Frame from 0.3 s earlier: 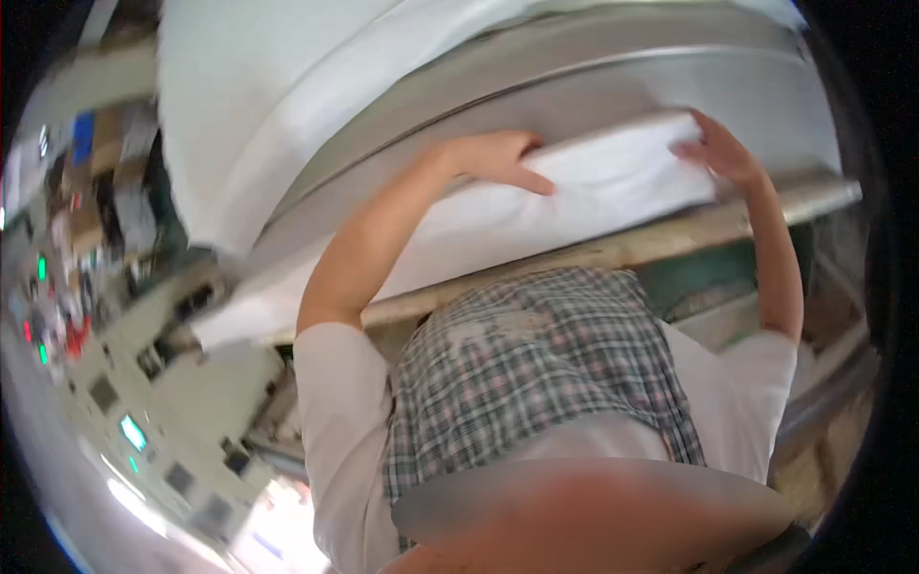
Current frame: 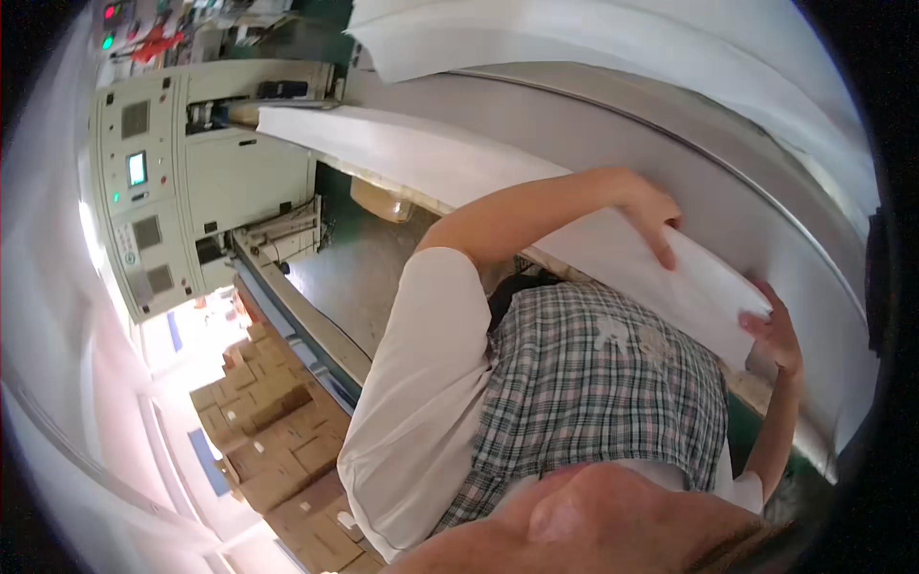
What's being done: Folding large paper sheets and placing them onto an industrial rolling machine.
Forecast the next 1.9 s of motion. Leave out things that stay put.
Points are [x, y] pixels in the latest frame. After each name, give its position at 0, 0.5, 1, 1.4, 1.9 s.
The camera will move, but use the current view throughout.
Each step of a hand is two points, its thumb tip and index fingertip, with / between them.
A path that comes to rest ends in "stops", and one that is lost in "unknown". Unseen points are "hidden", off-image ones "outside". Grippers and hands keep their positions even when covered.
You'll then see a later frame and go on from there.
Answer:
long folded white paper sheet: [538, 187] [528, 208] [467, 183] [461, 177] [455, 174]
left hand: [665, 270]/[665, 228] [606, 227]/[616, 197] [532, 176]/[541, 165] [376, 142]/[403, 130] [387, 141]/[403, 124]
right hand: [741, 319]/[748, 279] [680, 266]/[686, 244] [590, 231]/[591, 196] [738, 329]/[742, 290] [718, 312]/[724, 279]

